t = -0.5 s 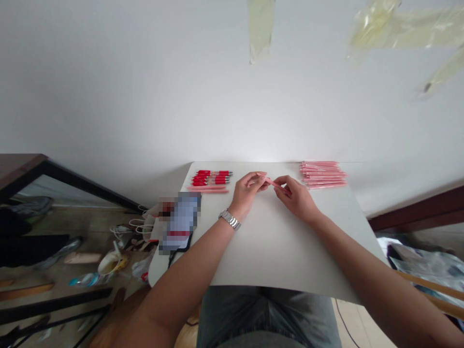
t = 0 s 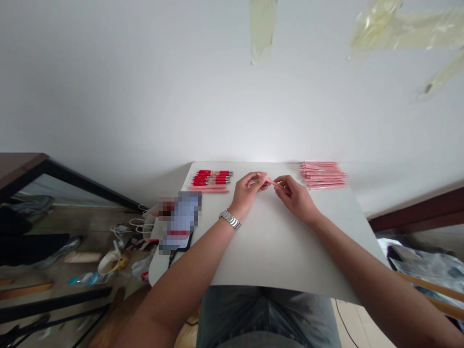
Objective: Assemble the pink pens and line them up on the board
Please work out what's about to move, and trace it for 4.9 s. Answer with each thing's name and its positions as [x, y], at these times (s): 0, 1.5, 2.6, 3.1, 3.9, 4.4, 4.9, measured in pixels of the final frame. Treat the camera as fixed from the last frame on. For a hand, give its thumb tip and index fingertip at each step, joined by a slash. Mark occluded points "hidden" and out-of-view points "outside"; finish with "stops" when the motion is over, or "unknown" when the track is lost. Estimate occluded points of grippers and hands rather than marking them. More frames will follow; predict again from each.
pink pen grip section: [266, 179] [257, 176] [246, 172] [250, 174] [250, 177] [252, 177] [256, 178]
left hand: [266, 177]/[267, 176] [258, 172]/[260, 171] [253, 171]/[252, 168] [255, 181]/[258, 173] [256, 187]/[259, 187] [258, 184]/[259, 177] [262, 178]/[263, 174]

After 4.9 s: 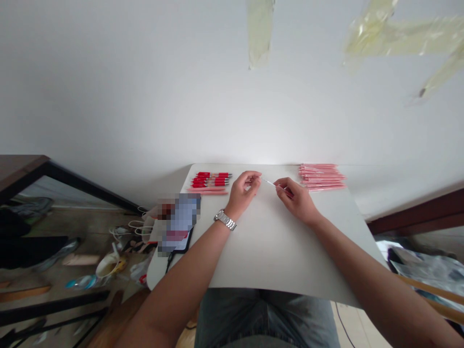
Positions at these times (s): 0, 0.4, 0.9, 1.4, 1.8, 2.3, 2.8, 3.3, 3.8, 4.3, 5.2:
white ink refill: [276, 186] [275, 186] [273, 185] [273, 184] [276, 184] [276, 183] [276, 183] [275, 184] [276, 184] [272, 183] [260, 176]
left hand: [261, 180]/[262, 176] [264, 182]/[264, 182] [262, 179]/[261, 180] [254, 174]/[250, 175] [255, 179]/[253, 175] [254, 182]/[255, 179] [252, 185]/[254, 183] [253, 185]/[255, 183] [254, 176]/[256, 174] [270, 187]/[271, 185] [251, 170]/[250, 176]

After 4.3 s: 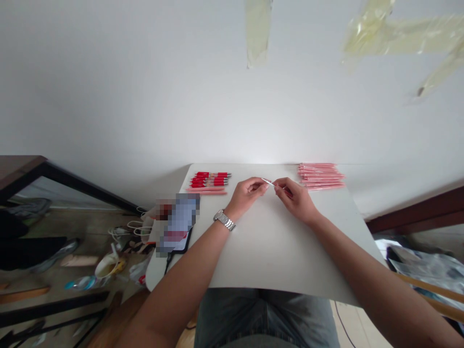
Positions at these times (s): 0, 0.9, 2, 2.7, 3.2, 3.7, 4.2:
white ink refill: [271, 183] [259, 176] [244, 183] hidden hidden hidden hidden
left hand: [269, 186]/[270, 184] [250, 170]/[249, 175] [248, 181]/[247, 180] [249, 183]/[247, 180] [252, 178]/[253, 178] [269, 190]/[270, 185] [264, 185]/[266, 185]

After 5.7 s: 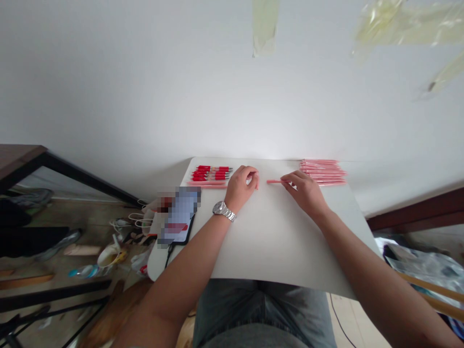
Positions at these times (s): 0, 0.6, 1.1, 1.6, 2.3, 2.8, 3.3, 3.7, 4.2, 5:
left hand: [256, 174]/[259, 177] [256, 175]/[259, 178] [260, 180]/[262, 180] [259, 177]/[260, 179] [272, 192]/[276, 190] [268, 190]/[271, 189] [267, 188]/[268, 188] [262, 184]/[264, 181] [259, 180]/[262, 179] [258, 180]/[261, 179]

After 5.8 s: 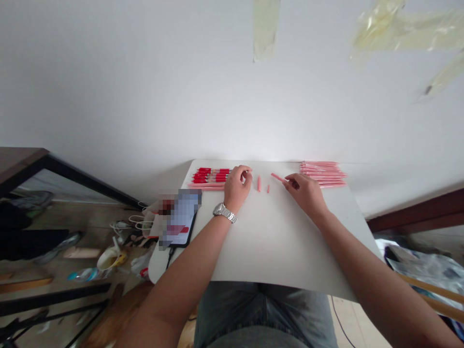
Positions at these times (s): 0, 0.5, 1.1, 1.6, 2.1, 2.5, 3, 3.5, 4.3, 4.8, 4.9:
left hand: [248, 174]/[252, 173] [248, 172]/[248, 173] [247, 170]/[247, 173] [245, 171]/[246, 174] [245, 171]/[246, 175] [245, 171]/[246, 175] [245, 171]/[246, 176] [246, 171]/[246, 176] [250, 172]/[250, 177] [263, 180]/[263, 176] [266, 183]/[267, 178]

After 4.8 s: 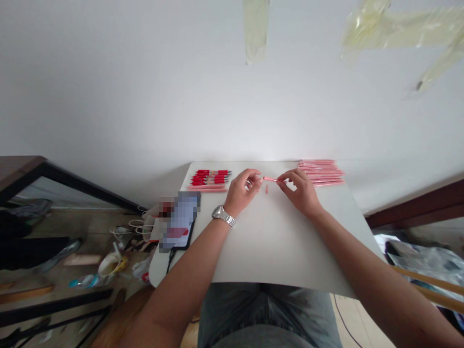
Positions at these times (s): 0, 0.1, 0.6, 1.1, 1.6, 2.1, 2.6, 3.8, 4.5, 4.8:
left hand: [261, 180]/[261, 176] [264, 183]/[265, 178] [264, 183]/[265, 182] [258, 180]/[260, 178] [261, 184]/[263, 181] [264, 185]/[263, 185] [263, 185]/[263, 186] [259, 177]/[259, 179] [263, 180]/[263, 180] [265, 181]/[265, 182]

